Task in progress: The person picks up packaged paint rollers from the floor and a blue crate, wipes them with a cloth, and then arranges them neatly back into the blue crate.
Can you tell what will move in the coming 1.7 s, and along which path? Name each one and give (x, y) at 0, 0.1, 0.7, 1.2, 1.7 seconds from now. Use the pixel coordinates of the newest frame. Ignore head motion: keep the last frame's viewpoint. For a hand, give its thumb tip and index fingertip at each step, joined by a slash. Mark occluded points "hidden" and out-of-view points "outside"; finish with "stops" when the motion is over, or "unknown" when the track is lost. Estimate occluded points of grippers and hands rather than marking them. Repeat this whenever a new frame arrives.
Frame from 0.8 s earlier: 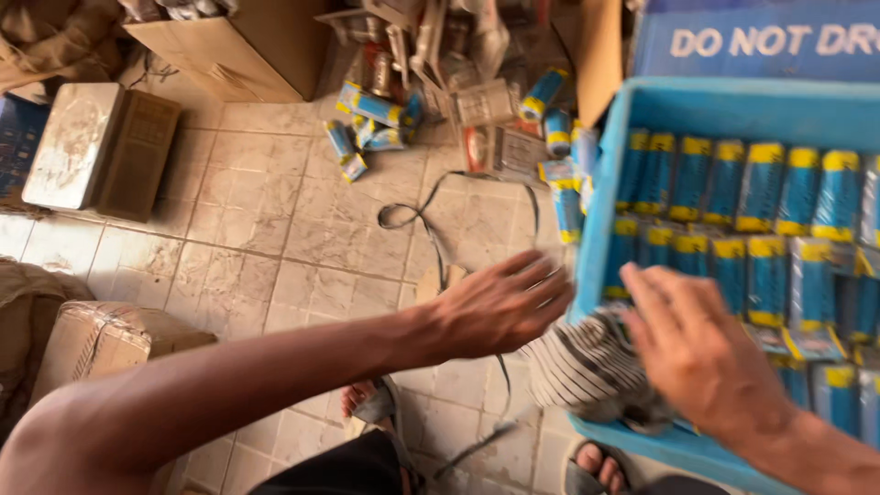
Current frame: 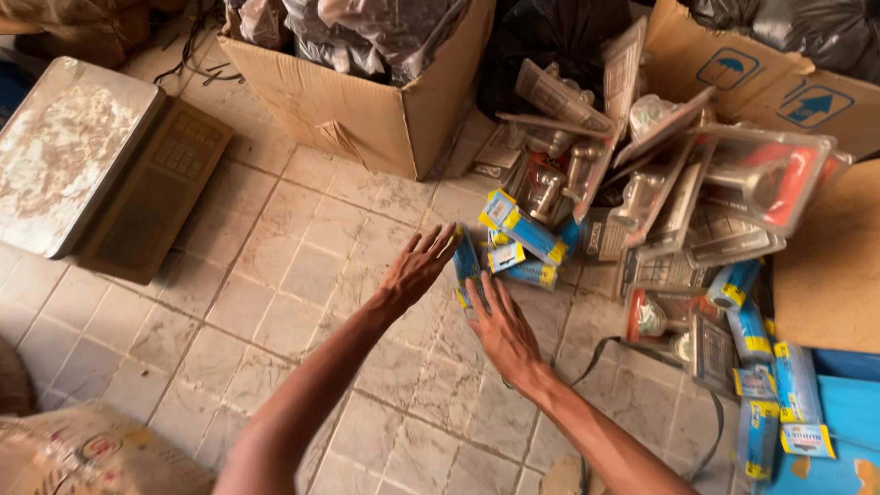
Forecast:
blue and yellow packaged paint roller: (467, 264) (467, 264) (522, 364) outside outside
left hand: (434, 265)/(458, 241) (439, 258)/(470, 231) (469, 356)/(487, 326) outside/(698, 472) outside
right hand: (471, 320)/(472, 281) (457, 300)/(462, 265) (526, 380)/(502, 361) outside outside

